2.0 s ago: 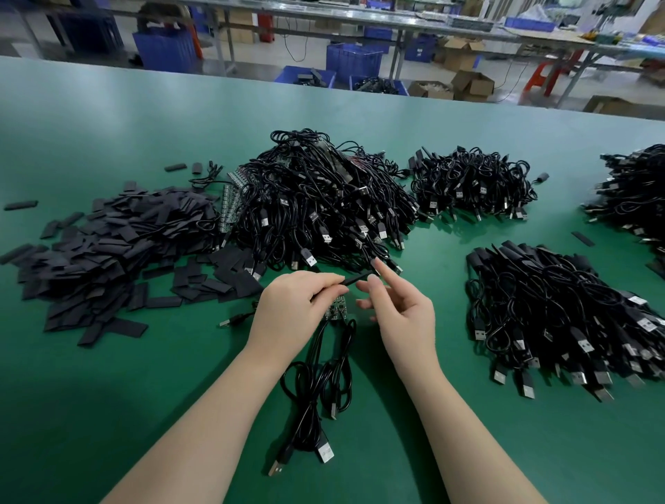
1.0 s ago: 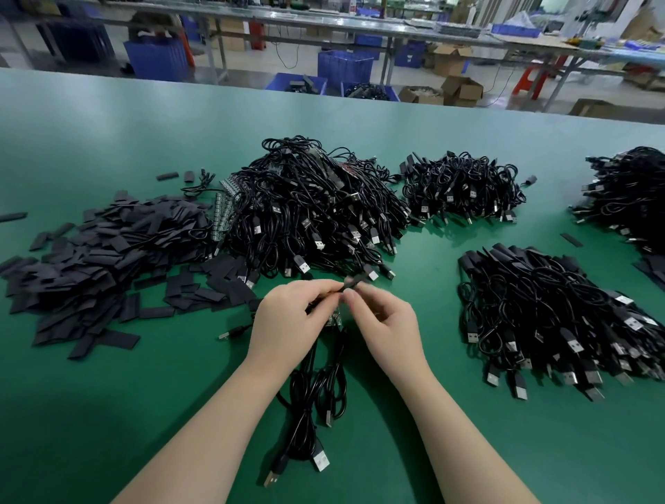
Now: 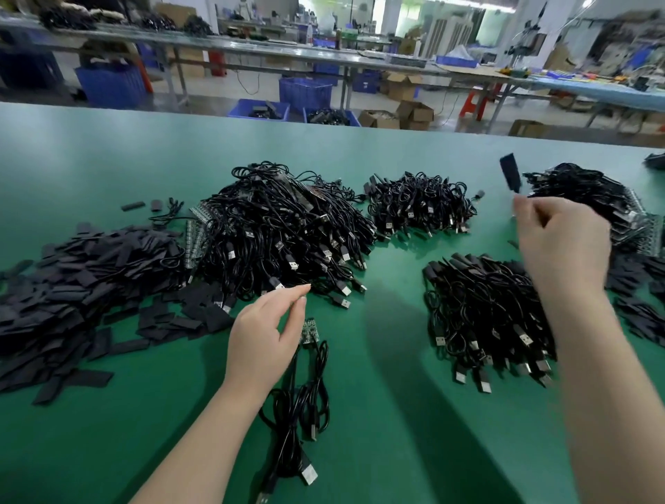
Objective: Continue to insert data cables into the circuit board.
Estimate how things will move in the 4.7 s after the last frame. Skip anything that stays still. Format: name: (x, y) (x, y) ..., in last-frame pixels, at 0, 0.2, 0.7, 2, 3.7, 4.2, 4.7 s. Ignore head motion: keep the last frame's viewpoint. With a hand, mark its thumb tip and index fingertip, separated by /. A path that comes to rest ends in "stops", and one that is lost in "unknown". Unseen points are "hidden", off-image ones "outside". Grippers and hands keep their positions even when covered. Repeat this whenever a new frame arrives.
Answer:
black USB cable with circuit board: (519, 195) (514, 306) hidden hidden hidden hidden hidden
black USB cable with circuit board: (318, 397) (318, 397) (318, 397) (319, 390) hidden hidden (289, 319)
flat black sleeve: (510, 171) (493, 266) hidden hidden hidden hidden hidden
flat black sleeve: hidden hidden hidden hidden hidden (185, 289) (320, 255)
left hand: (300, 301)/(308, 286) (302, 302)/(311, 289) (287, 311)/(292, 295) (309, 309)/(311, 303) unknown
right hand: (523, 194)/(512, 216) (493, 270)/(514, 278) (319, 310)/(333, 305) (317, 307)/(318, 304) (197, 300)/(192, 293) (202, 319)/(188, 320) (312, 259)/(317, 250)

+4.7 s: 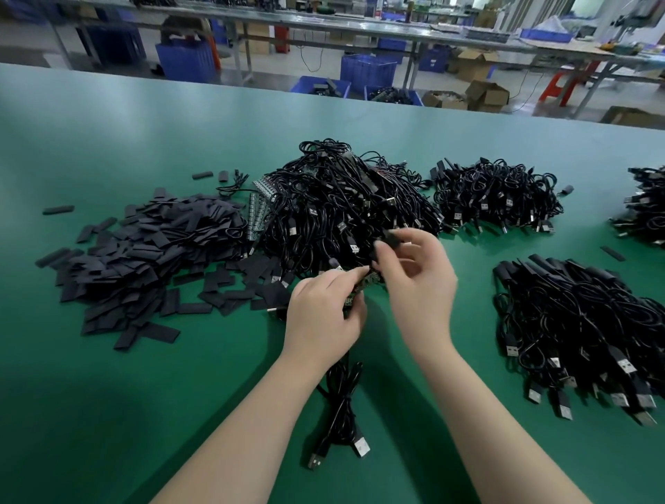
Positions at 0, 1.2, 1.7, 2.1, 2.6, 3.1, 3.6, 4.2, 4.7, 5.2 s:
flat black sleeve: (391, 240) (393, 284) (397, 286) (409, 282) (394, 284) (399, 284) (396, 292) (405, 282) stops
left hand: (355, 293)/(364, 267) (374, 297)/(375, 281) (378, 296)/(385, 294) (381, 302)/(379, 284) (374, 301)/(377, 287) (375, 304)/(381, 292) (383, 304)/(379, 271) (378, 299)/(377, 287) (379, 298)/(382, 288) (379, 298)/(383, 288)
right hand: (380, 244)/(389, 235) (383, 293)/(385, 278) (383, 292)/(387, 294) (399, 282)/(407, 290) (387, 294)/(392, 284) (389, 293)/(394, 267) (382, 302)/(386, 293) (392, 291)/(394, 284) (387, 293)/(391, 286) (387, 292)/(393, 290)

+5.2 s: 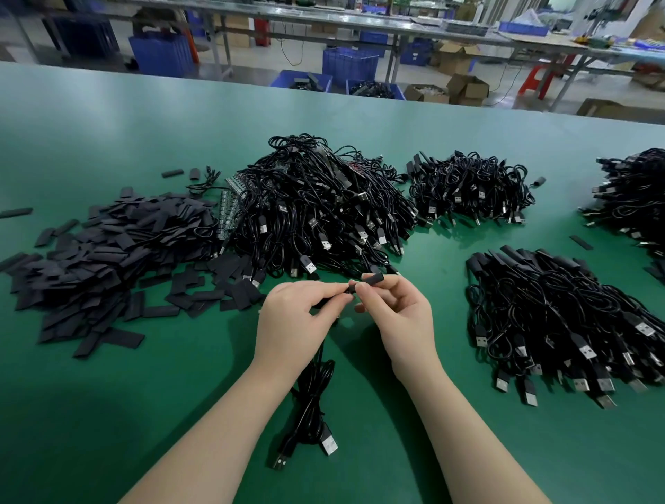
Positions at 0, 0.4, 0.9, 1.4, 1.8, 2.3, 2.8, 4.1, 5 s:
black USB cable with circuit board: (320, 304) (322, 306) (319, 306) (317, 303) (319, 304) (334, 304) (376, 276) hidden hidden
black USB cable with circuit board: (306, 402) (306, 402) (306, 402) (306, 402) (306, 402) (306, 402) (306, 402) (306, 402) (307, 384)
black USB cable with circuit board: (316, 393) (316, 393) (316, 393) (316, 393) (316, 393) (316, 393) (316, 393) (316, 393) (318, 379)
flat black sleeve: (371, 281) (371, 277) (366, 280) (356, 276) (364, 276) (406, 264) (452, 246) hidden hidden
left hand: (347, 294)/(351, 284) (349, 294)/(352, 285) (344, 295)/(347, 282) (340, 293)/(342, 274) (329, 298)/(346, 275) (347, 303)/(351, 288) (346, 297)/(348, 266) (304, 272)/(315, 260) (338, 292)/(345, 282)
right hand: (356, 287)/(361, 285) (359, 284)/(361, 282) (353, 289)/(356, 284) (356, 286)/(368, 253) (336, 291)/(335, 288) (384, 267)/(372, 273) (411, 253)/(407, 254) (327, 302)/(349, 286) (344, 289)/(344, 282)

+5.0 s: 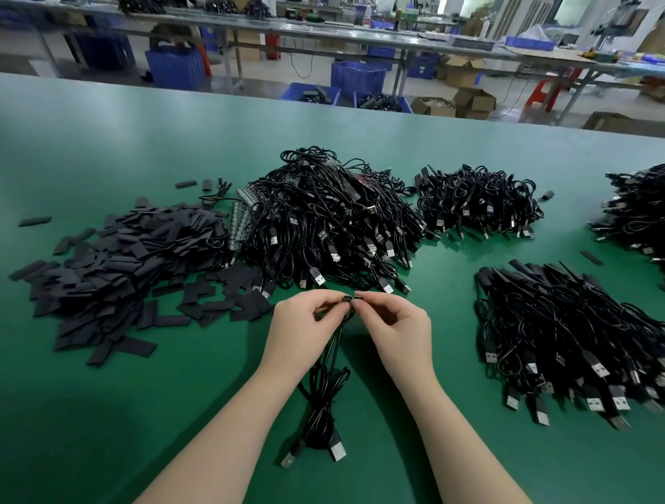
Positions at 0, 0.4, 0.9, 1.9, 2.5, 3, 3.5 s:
black USB cable with circuit board: (317, 397) (315, 401) (363, 368) (349, 344) (307, 343) (310, 322) (275, 337)
black USB cable with circuit board: (327, 393) (326, 396) (384, 363) (387, 314) (386, 345) (328, 380) (328, 380)
left hand: (347, 304)/(354, 295) (338, 306)/(342, 307) (335, 301)/(341, 283) (317, 274)/(323, 250) (293, 261)/(306, 262) (352, 306)/(345, 305) (350, 323)/(316, 302)
right hand: (353, 302)/(354, 295) (348, 303)/(348, 308) (460, 285)/(456, 286) (426, 272)/(420, 280) (379, 310)/(387, 319) (374, 288)/(371, 280) (354, 317)/(356, 296)

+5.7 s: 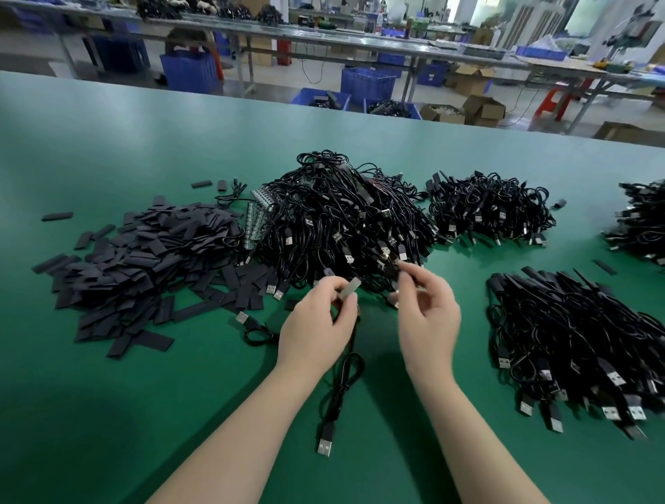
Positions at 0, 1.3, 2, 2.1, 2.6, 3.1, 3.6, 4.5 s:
flat black sleeve: (401, 273) (387, 298) (372, 294) (375, 296) (378, 300) (374, 303) (377, 313) (377, 306)
left hand: (354, 293)/(351, 287) (373, 308)/(373, 295) (366, 303)/(368, 307) (366, 307)/(371, 306) (373, 310)/(374, 301) (361, 314)/(371, 310) (372, 324)/(378, 317) (360, 320)/(373, 317)
right hand: (404, 277)/(398, 264) (380, 302)/(385, 283) (374, 304)/(377, 294) (376, 304)/(379, 294) (380, 303)/(384, 301) (374, 306)/(370, 301) (373, 310)/(368, 309) (363, 315)/(369, 307)

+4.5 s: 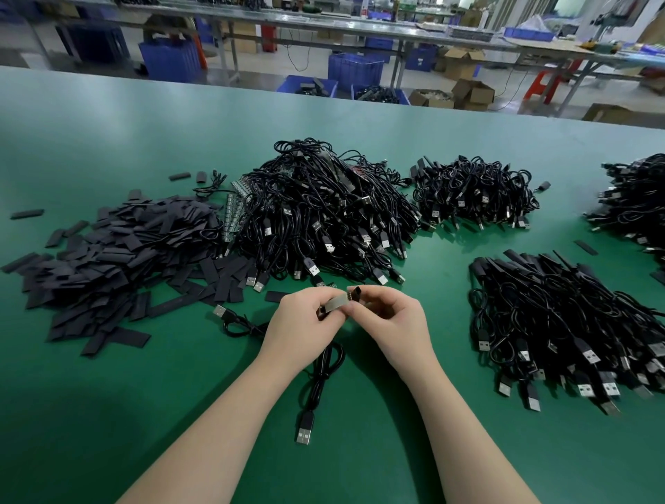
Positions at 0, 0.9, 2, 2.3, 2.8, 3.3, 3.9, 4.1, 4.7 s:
flat black sleeve: (356, 294) (371, 286) (365, 293) (364, 294) (362, 295) (360, 297) (366, 292) stops
left hand: (341, 309)/(353, 305) (349, 303)/(357, 303) (358, 306)/(367, 291) (353, 304)/(359, 289) (354, 307)/(355, 280) (353, 314)/(355, 289) (344, 305)/(346, 292) (347, 305)/(348, 283) (351, 304)/(356, 300)
right hand: (342, 304)/(348, 296) (361, 291)/(368, 284) (355, 300)/(362, 290) (357, 301)/(361, 290) (355, 300)/(358, 295) (351, 302)/(354, 297) (355, 295)/(356, 294) stops

